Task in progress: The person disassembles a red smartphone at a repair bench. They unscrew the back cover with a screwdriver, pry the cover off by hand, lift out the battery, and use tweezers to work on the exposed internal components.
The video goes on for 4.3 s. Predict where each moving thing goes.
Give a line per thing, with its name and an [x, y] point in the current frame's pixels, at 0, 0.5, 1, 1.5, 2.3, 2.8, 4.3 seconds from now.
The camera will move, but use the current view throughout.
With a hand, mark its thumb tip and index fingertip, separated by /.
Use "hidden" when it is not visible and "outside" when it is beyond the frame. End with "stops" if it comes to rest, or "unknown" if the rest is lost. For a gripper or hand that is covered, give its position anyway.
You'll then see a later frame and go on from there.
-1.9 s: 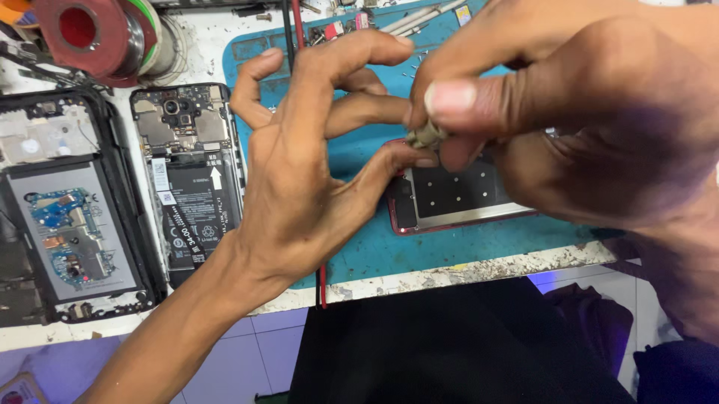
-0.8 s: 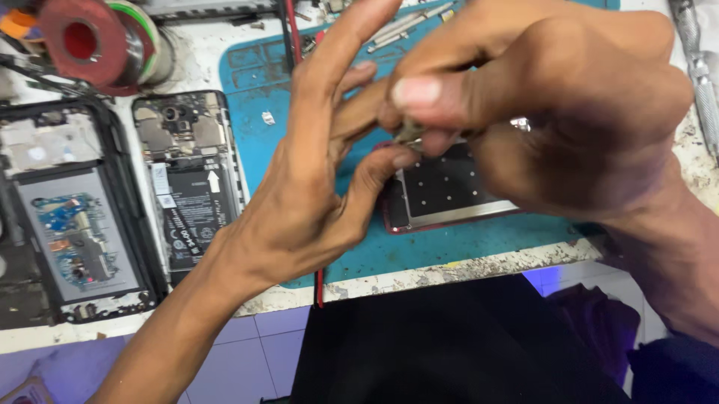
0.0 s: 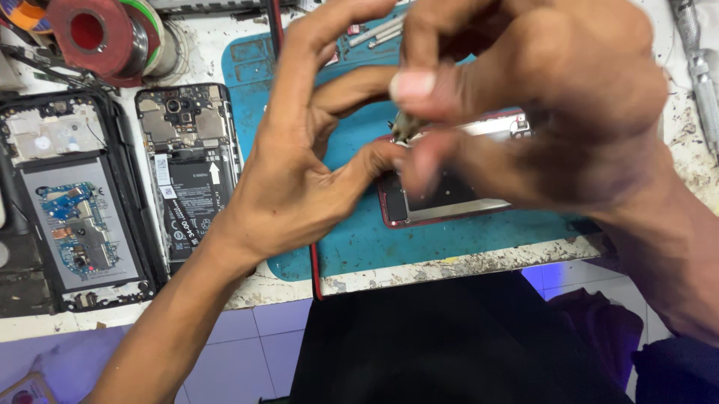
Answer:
cream-handled screwdriver: [406, 123] [406, 122] [411, 127] [417, 108] [428, 89] [431, 107] [483, 2]
left hand: [410, 148]/outside [417, 150]/[368, 12] [412, 148]/[382, 30] [420, 147]/[394, 31] [413, 183]/[390, 31] [405, 168]/[377, 44] [377, 112]/[374, 33]
right hand: [417, 93]/[411, 85] [445, 79]/[430, 89] [449, 84]/[430, 86] [438, 81]/[401, 66] [426, 126]/[446, 33] [432, 115]/[441, 37] [487, 31]/outside

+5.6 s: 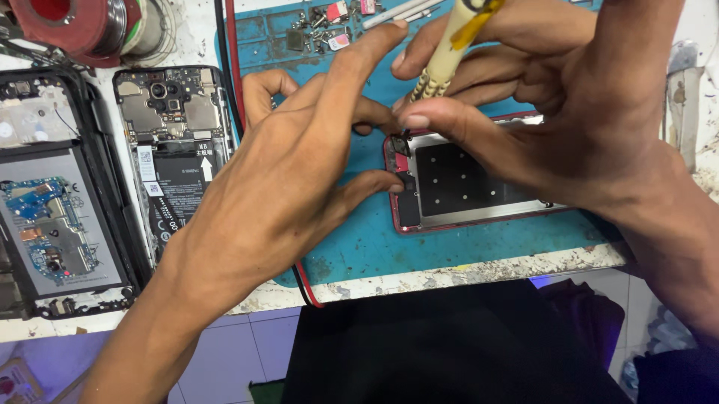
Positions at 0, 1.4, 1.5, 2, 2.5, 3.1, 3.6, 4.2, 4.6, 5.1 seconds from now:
cream-handled screwdriver: [442, 65] [432, 124] [438, 120] [417, 137] [413, 134] [424, 96] [434, 73] outside outside [625, 23]
left hand: [399, 187]/[396, 25] [432, 189]/[420, 42] [437, 174]/[434, 32] [429, 176]/outside [429, 166]/[386, 4] [411, 184]/[400, 22] [406, 168]/[404, 23] [381, 110]/[406, 27] [395, 80]/[435, 2] [400, 161]/[436, 58]
right hand: [441, 104]/outside [452, 96]/[474, 54] [446, 99]/[468, 50] [449, 104]/[457, 64] [437, 127]/[452, 67] [436, 122]/[449, 26] [459, 96]/outside [654, 28]/outside [609, 37]/outside [619, 53]/outside

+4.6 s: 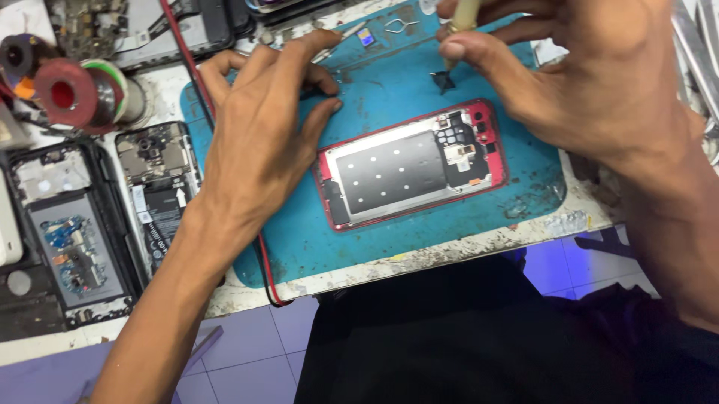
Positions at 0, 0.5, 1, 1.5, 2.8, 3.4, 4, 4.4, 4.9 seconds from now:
cream-handled screwdriver: [465, 16] [465, 37] [339, 175] [303, 258] [344, 229] [322, 239] [365, 231] [390, 240] [408, 245]
left hand: [328, 108]/[331, 46] [334, 172]/[326, 87] [355, 239]/[336, 131] [348, 274]/[361, 206] [350, 249]/[367, 209] [346, 249]/[315, 164] [353, 245]/[319, 160] [352, 244]/[318, 169] [330, 209]/[320, 208]
right hand: [478, 45]/[493, 5] [480, 56]/outside [377, 198]/[368, 120] [318, 306]/[300, 275] [432, 256]/[394, 256] [385, 276]/[363, 255] [427, 261]/[401, 232] [444, 290]/[428, 215] [457, 284]/[448, 247]

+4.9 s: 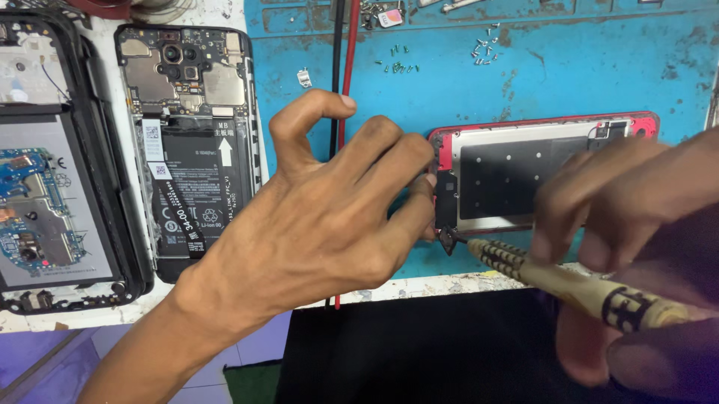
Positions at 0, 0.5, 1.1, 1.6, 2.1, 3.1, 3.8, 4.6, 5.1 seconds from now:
cream-handled screwdriver: [556, 281] [552, 232] outside outside outside outside stops
red smartphone: [543, 174] [543, 174] [543, 174] [543, 174] [543, 174] [548, 192] [544, 245] [513, 228] [480, 217]
left hand: [406, 198]/[397, 195] [426, 250]/[412, 198] [405, 162]/[416, 151] [398, 78]/[410, 63] [416, 61]/[413, 54] [467, 233]/[539, 145] [494, 316]/[520, 279] [467, 252]/[495, 230] [589, 320]/[541, 194]
right hand: [605, 336]/[576, 282] [568, 229]/[522, 227] outside/[699, 126] outside outside [566, 241]/[685, 106] [578, 257]/[596, 258] [599, 279]/outside [484, 276]/[538, 245]

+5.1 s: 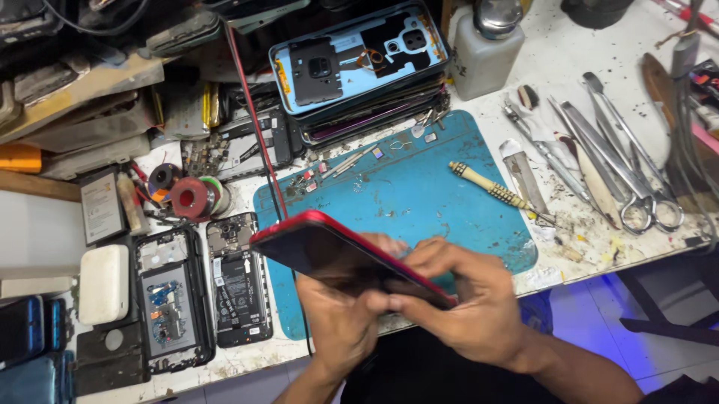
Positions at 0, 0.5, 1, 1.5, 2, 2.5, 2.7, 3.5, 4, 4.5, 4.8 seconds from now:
red smartphone: [354, 264] [359, 270] [377, 287] [372, 282] [380, 277] [374, 283] [381, 287] [400, 300] [410, 308] [383, 309] [400, 314]
left hand: [381, 293]/[374, 243] [387, 280]/[384, 253] [416, 312]/[405, 296] [412, 306]/[395, 282] [423, 308]/[397, 264] [429, 315]/[367, 255] [434, 319]/[374, 261] [438, 322]/[380, 268] [433, 330]/[392, 279] [408, 321]/[401, 256] [418, 319]/[422, 266]
right hand: [396, 308]/[412, 277] [429, 315]/[414, 281] [437, 320]/[421, 285] [438, 319]/[422, 286] [436, 304]/[422, 240] [432, 291]/[419, 233] [432, 284]/[426, 250] [459, 292]/[462, 279] [477, 305]/[489, 289] [448, 296]/[449, 265] [450, 282]/[445, 269]

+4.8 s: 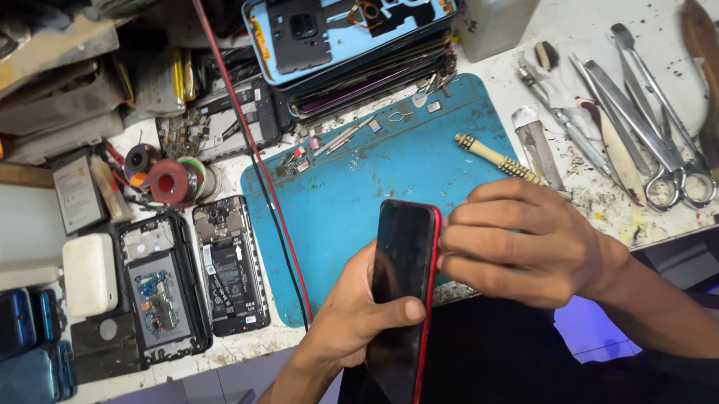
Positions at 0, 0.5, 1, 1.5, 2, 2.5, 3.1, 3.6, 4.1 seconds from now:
red smartphone: [402, 301] [409, 303] [409, 282] [442, 277] [444, 278] [444, 279] [452, 274] [455, 269] [460, 257]
left hand: [422, 308]/[425, 247] [428, 289]/[439, 250] [417, 257]/[423, 228] [416, 317]/[381, 236] [471, 291]/[485, 240] [462, 289]/[481, 242] [466, 280]/[488, 235] [465, 272]/[491, 229] [483, 267]/[496, 212]
right hand: [456, 268]/[451, 255] [447, 283]/[443, 264] [457, 362]/[444, 350] [475, 267]/[503, 279] [472, 276]/[504, 275] [489, 285]/[517, 289] [510, 279]/[540, 281] [520, 269]/[547, 276] [507, 277]/[529, 278]

